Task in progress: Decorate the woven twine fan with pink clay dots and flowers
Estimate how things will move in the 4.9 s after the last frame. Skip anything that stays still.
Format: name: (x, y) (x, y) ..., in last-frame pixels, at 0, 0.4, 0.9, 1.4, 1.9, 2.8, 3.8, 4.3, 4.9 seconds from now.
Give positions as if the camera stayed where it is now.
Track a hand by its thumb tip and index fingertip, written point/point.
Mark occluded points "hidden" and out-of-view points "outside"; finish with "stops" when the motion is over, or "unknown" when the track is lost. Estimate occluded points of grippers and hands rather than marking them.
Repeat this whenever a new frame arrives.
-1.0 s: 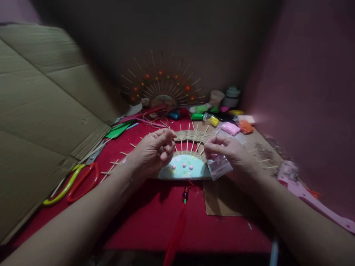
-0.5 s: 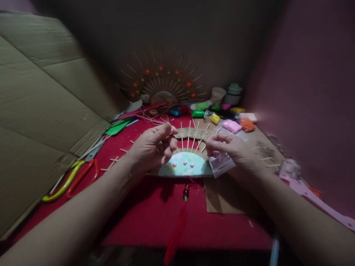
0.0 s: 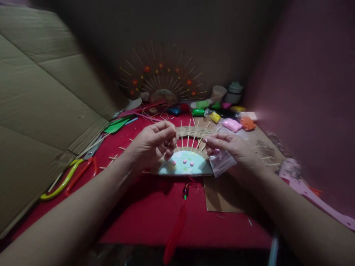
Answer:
clear plastic bag of pink clay: (221, 160) (221, 160) (220, 161) (220, 162) (221, 163) (223, 168) (205, 147) (197, 150) (199, 152)
left hand: (179, 131)/(175, 134) (183, 140)/(181, 136) (182, 137)/(185, 134) (189, 151)/(190, 154) (188, 152)/(193, 152) (191, 151)/(197, 147) (190, 147)/(194, 145) (187, 147)/(186, 148) (188, 160)/(199, 152)
right hand: (205, 139)/(207, 143) (205, 138)/(208, 144) (205, 138)/(207, 145) (203, 143)/(206, 148) (204, 144)/(204, 145) (203, 143)/(198, 150) (206, 143)/(201, 138) (199, 155)/(197, 146) (196, 158)/(192, 149)

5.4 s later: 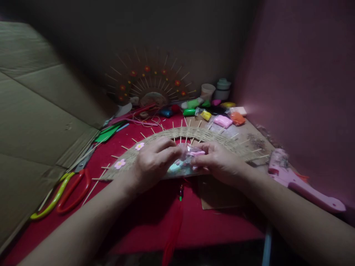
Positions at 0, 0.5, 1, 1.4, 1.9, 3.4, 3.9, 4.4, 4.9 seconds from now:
clear plastic bag of pink clay: (190, 154) (188, 148) (188, 146) (187, 146) (187, 141) (185, 150) (184, 151) (185, 153) (187, 150)
left hand: (180, 154)/(183, 154) (179, 151)/(182, 153) (175, 146)/(180, 146) (175, 147)/(177, 150) (174, 149)/(182, 142) (180, 152)/(184, 148) (183, 152)/(177, 161) (183, 152)/(186, 150) (179, 147)/(179, 150)
right hand: (189, 166)/(186, 160) (189, 159)/(188, 147) (189, 158)/(187, 150) (186, 152)/(189, 149) (189, 140)/(190, 144) (185, 139)/(189, 155) (187, 140)/(193, 157) (185, 141)/(193, 159) (190, 138)/(196, 153)

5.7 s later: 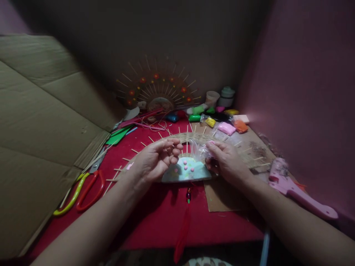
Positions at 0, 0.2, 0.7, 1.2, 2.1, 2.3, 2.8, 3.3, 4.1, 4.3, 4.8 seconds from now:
clear plastic bag of pink clay: (201, 151) (201, 151) (202, 151) (202, 150) (206, 151) (209, 149) (251, 175) (244, 191) (238, 187) stops
small pink clay ball: hidden hidden hidden hidden (157, 138) (159, 140) (165, 146) (152, 139) (130, 126) hidden hidden
left hand: (173, 145)/(178, 142) (173, 143)/(177, 143) (170, 145)/(173, 140) (170, 138)/(173, 139) (156, 139)/(156, 133) (156, 139)/(156, 139) (164, 148)/(163, 144) (164, 146)/(166, 142) (135, 126)/(140, 126) (145, 133)/(148, 130) (161, 140)/(162, 142)
right hand: (205, 142)/(209, 153) (204, 143)/(209, 154) (205, 143)/(209, 153) (205, 142)/(210, 151) (209, 139)/(205, 137) (215, 137)/(209, 139) (249, 157)/(249, 162) (245, 174)/(246, 178) (219, 160)/(221, 165) (199, 155)/(202, 162) (207, 150)/(206, 154)

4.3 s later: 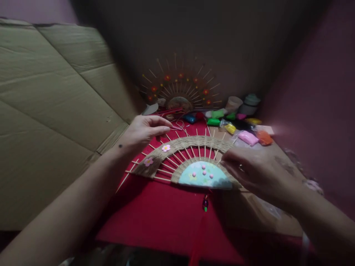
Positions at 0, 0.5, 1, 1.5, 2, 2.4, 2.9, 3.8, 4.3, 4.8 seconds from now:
small pink clay ball: (211, 176) (211, 176) (211, 176) (211, 176) (211, 176) (211, 176) (211, 176) (211, 176) (196, 155) (184, 141)
left hand: (170, 130)/(173, 127) (179, 140)/(179, 142) (181, 140)/(178, 145) (179, 139)/(179, 142) (180, 140)/(180, 142) (180, 141)/(179, 143) (180, 143)/(178, 148) (185, 139)/(184, 141) (179, 164)/(179, 166) (175, 165)/(176, 171)
right hand: (227, 162)/(229, 169) (234, 157)/(231, 161) (235, 159)/(232, 164) (234, 159)/(232, 164) (234, 160)/(232, 165) (234, 159)/(232, 166) (234, 160)/(232, 165) (222, 173)/(216, 173) (216, 164)/(213, 169) (186, 142)/(184, 143)

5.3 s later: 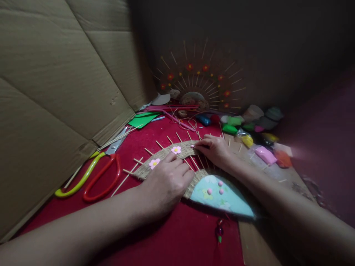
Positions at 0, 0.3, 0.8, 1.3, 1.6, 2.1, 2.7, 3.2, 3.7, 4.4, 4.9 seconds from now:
small pink clay ball: (221, 191) (221, 191) (221, 191) (221, 191) (215, 170) (207, 143) (196, 147) stops
right hand: (196, 146)/(194, 148) (196, 147)/(193, 150) (198, 145)/(195, 147) (232, 185)/(229, 190) (227, 190)/(222, 196) (211, 146)/(208, 148) (199, 146)/(197, 148) (200, 146)/(197, 147) stops

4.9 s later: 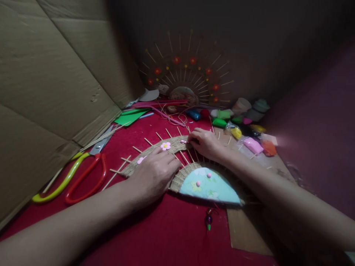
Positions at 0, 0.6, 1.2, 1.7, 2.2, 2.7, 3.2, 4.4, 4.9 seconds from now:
small pink clay ball: (209, 175) (209, 175) (209, 175) (209, 175) (209, 175) (209, 175) (209, 175) hidden (189, 135)
left hand: (177, 168)/(178, 171) (189, 148)/(188, 139) (188, 149)/(188, 141) (188, 151)/(189, 141) (190, 150)/(188, 142) (189, 149)/(189, 142) (187, 147)/(187, 140) (183, 144)/(181, 137) (177, 144)/(174, 136)
right hand: (192, 141)/(188, 143) (191, 141)/(187, 141) (192, 141)/(186, 140) (192, 140)/(186, 138) (212, 153)/(207, 154) (197, 148)/(190, 146) (197, 149)/(190, 146) (213, 173)/(212, 177) (192, 137)/(188, 137)

